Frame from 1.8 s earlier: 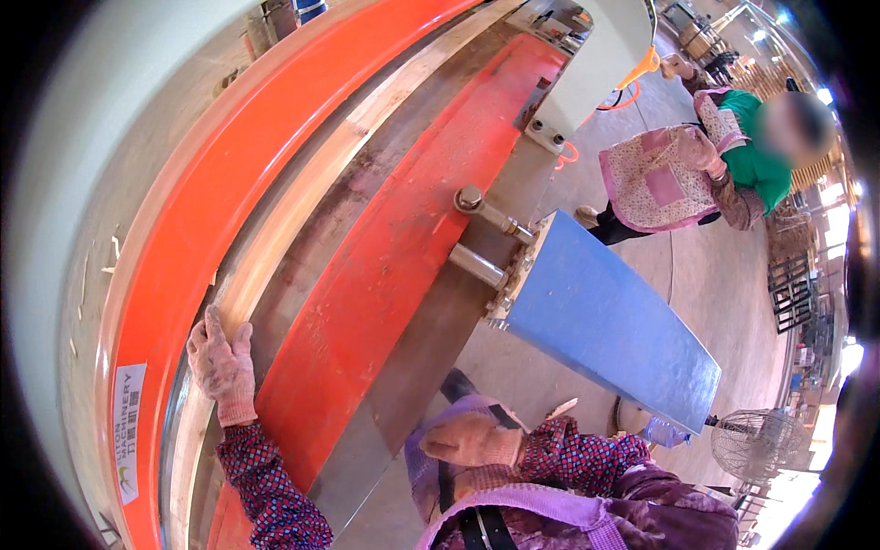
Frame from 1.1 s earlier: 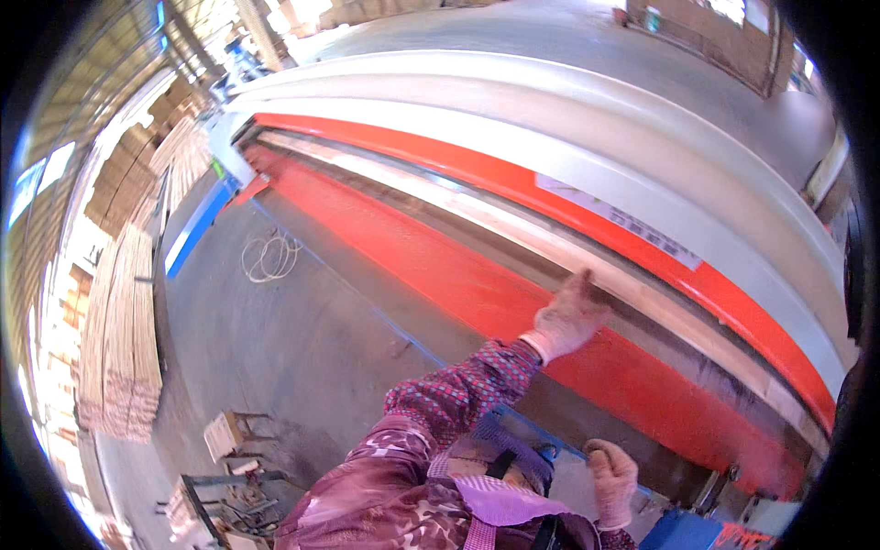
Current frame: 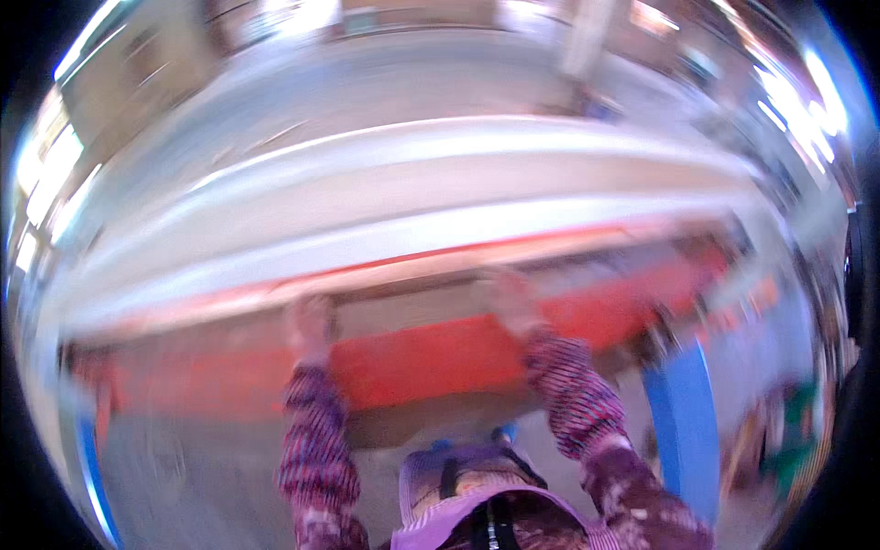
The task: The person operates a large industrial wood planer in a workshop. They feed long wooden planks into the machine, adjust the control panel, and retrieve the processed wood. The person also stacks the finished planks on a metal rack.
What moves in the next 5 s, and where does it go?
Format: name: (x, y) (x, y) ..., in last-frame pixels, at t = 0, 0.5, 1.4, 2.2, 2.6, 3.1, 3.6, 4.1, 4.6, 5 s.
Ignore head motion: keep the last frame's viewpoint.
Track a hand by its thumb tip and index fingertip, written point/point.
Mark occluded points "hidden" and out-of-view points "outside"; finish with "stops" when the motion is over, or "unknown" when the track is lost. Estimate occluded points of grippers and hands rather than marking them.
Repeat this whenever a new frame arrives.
long pale wooden plank: (413, 269) (477, 168) (477, 168) (477, 168) (477, 168) (477, 168) (477, 168) (641, 189) (673, 194) (681, 192)
left hand: (304, 300)/(313, 292) (447, 333)/(446, 307) (628, 449)/(622, 419) (670, 444)/(655, 432) (674, 452)/(659, 437) (639, 468)/(619, 462) (687, 433)/(683, 433) (714, 351)/(715, 338) (705, 215)/(703, 202) (686, 199)/(678, 183)
right hand: (494, 286)/(488, 276) (503, 366)/(493, 351) (585, 524)/(579, 513) (665, 518)/(663, 511) (715, 461)/(713, 453) (752, 342)/(751, 333) (740, 242)/(739, 239) (711, 198)/(712, 195) stops

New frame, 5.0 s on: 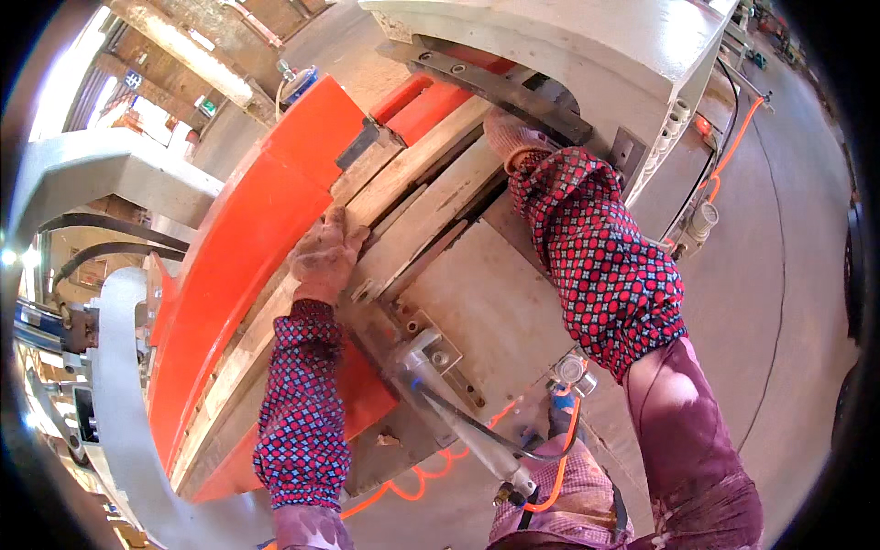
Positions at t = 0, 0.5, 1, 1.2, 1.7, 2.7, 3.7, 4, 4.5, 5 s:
long pale wooden plank: (344, 227) (353, 221) (340, 225) (341, 224) (347, 217) (346, 220) (351, 200) (348, 202) (352, 198) (185, 474)
left hand: (361, 230)/(332, 209) (364, 235)/(336, 216) (349, 245)/(324, 226) (352, 236)/(327, 217) (357, 232)/(333, 215) (356, 232)/(330, 215) (354, 219)/(335, 192) (358, 215)/(339, 189) (357, 226)/(341, 201) (457, 392)/(437, 348)
right hand: (493, 101)/(501, 91) (492, 100)/(500, 90) (492, 99)/(504, 85) (490, 104)/(501, 92) (490, 103)/(499, 92) (528, 87)/(502, 74) (426, 158)/(435, 135) (487, 119)/(495, 106) (496, 123)/(504, 113) (464, 160)/(474, 126)

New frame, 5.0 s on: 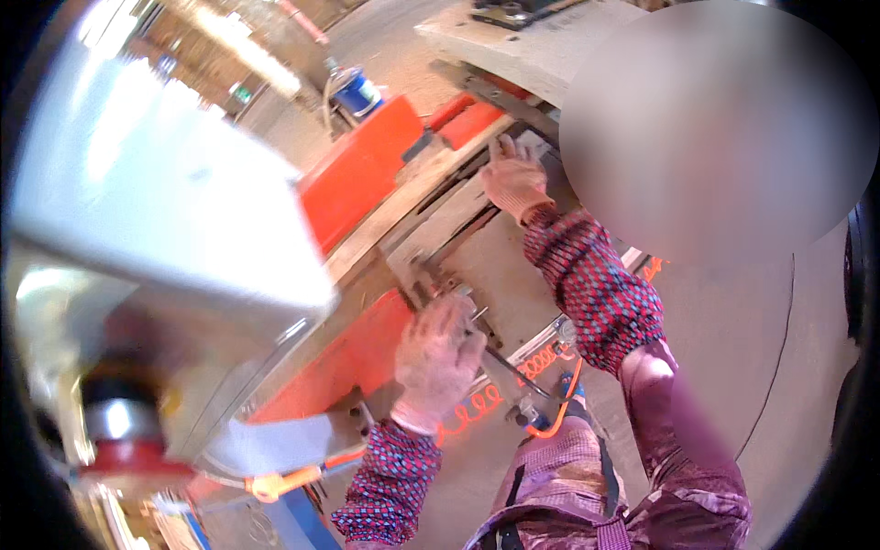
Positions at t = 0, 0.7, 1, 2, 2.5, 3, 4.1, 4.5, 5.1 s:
left hand: (477, 339)/(465, 304) (528, 502)/(503, 486) (505, 542)/(483, 531) (757, 360)/(749, 344) (792, 308)/(784, 297) (796, 198)/(790, 189) (774, 152)/(765, 155) (775, 153)/(768, 153) (784, 150)/(775, 153)
right hand: (491, 166)/(500, 138) (530, 389)/(514, 372) (519, 490)/(506, 475) (758, 321)/(748, 309) (791, 220)/(784, 215) (785, 164)/(781, 170) (743, 105)/(742, 108) (742, 100)/(742, 101) (747, 175)/(748, 177)

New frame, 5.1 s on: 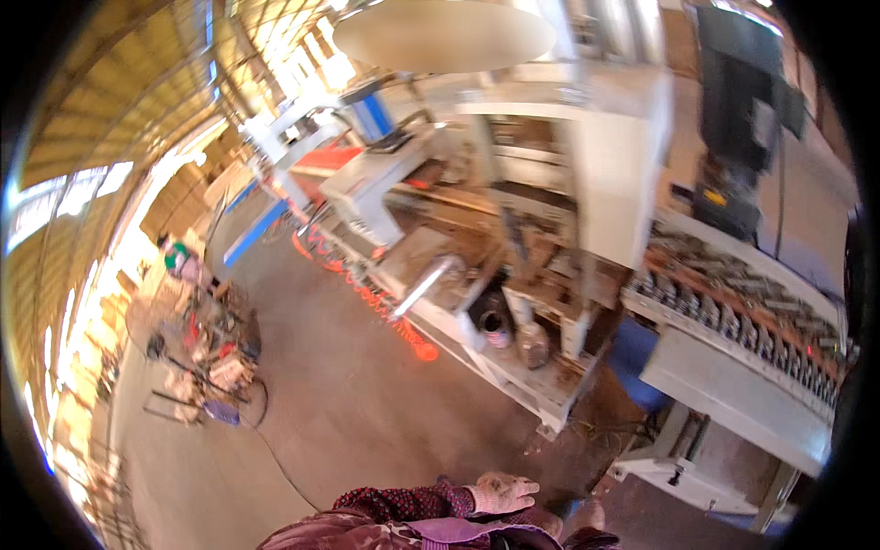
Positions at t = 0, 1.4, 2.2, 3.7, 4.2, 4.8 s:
left hand: (530, 502)/(535, 487) (288, 370)/(293, 362) (272, 239)/(275, 233) (270, 213)/(268, 211) stops
right hand: (584, 504)/(584, 510) (317, 329)/(325, 329) (318, 266)/(322, 267) (297, 124)/(302, 120) (288, 116)/(291, 110) (282, 109)/(284, 106)

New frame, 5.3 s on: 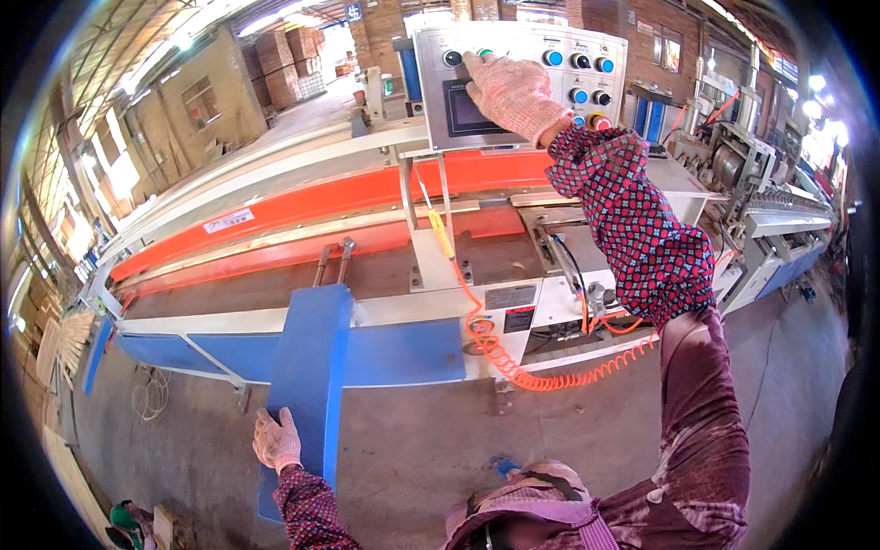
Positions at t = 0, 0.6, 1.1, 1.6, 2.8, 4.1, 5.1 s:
right hand: (474, 83)/(479, 65) (471, 50)/(478, 53) (473, 89)/(469, 77) (492, 85)/(490, 56) (486, 459)/(483, 444) (452, 59)/(462, 58) (441, 45)/(445, 46)

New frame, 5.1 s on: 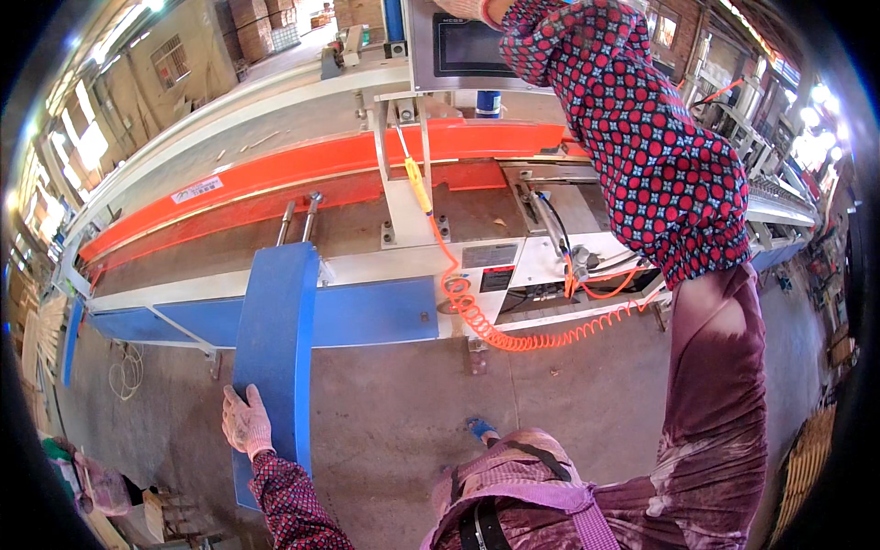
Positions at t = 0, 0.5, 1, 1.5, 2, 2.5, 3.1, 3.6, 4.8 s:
right hand: outside outside outside outside (556, 106)/(560, 104) (605, 59)/(612, 73) (587, 71)/(596, 64) (582, 15)/(591, 18) (587, 69)/(588, 53)

